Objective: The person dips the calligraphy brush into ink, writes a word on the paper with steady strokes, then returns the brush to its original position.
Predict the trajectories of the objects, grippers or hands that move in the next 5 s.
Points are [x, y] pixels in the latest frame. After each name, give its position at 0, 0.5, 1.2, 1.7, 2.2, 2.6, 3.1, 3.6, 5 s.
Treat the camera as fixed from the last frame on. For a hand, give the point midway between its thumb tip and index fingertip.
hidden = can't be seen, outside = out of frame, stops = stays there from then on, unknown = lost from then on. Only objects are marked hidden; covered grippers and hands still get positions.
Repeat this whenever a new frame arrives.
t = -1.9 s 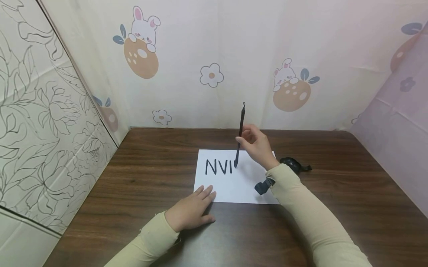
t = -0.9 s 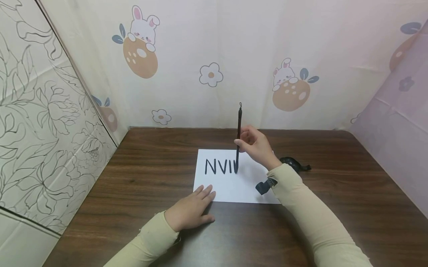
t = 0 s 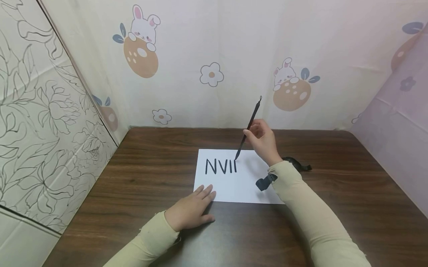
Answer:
black calligraphy brush: [249, 128] [249, 130] [250, 131] [251, 133] [249, 135] [246, 136] [241, 138] [242, 135] [261, 129]
right hand: [253, 128] [253, 129] [254, 131] [256, 132] [254, 134] [251, 136] [245, 138] [247, 136] [266, 129]

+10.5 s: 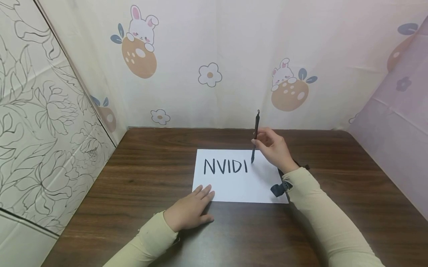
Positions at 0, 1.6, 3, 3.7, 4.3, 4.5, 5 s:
black calligraphy brush: [255, 137] [265, 131] [270, 133] [270, 137] [272, 137] [274, 134] [269, 133]
right hand: [261, 138] [270, 132] [275, 134] [275, 138] [276, 138] [279, 134] [275, 133]

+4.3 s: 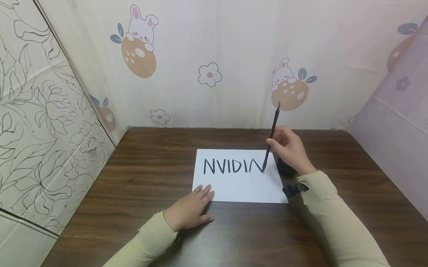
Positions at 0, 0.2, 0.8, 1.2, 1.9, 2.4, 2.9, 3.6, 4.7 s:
black calligraphy brush: [272, 137] [273, 133] [269, 133] [269, 133] [270, 133] [272, 133] [274, 133] [282, 127] [310, 119]
right hand: [276, 137] [279, 134] [275, 133] [275, 133] [275, 134] [277, 134] [280, 134] [287, 127] [315, 114]

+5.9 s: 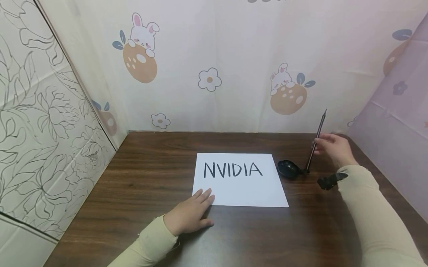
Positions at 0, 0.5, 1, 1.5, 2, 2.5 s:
black calligraphy brush: [316, 141] [314, 150] [310, 154] [303, 156] stops
right hand: [324, 137] [324, 143] [320, 148] [314, 149] [311, 150] [310, 152]

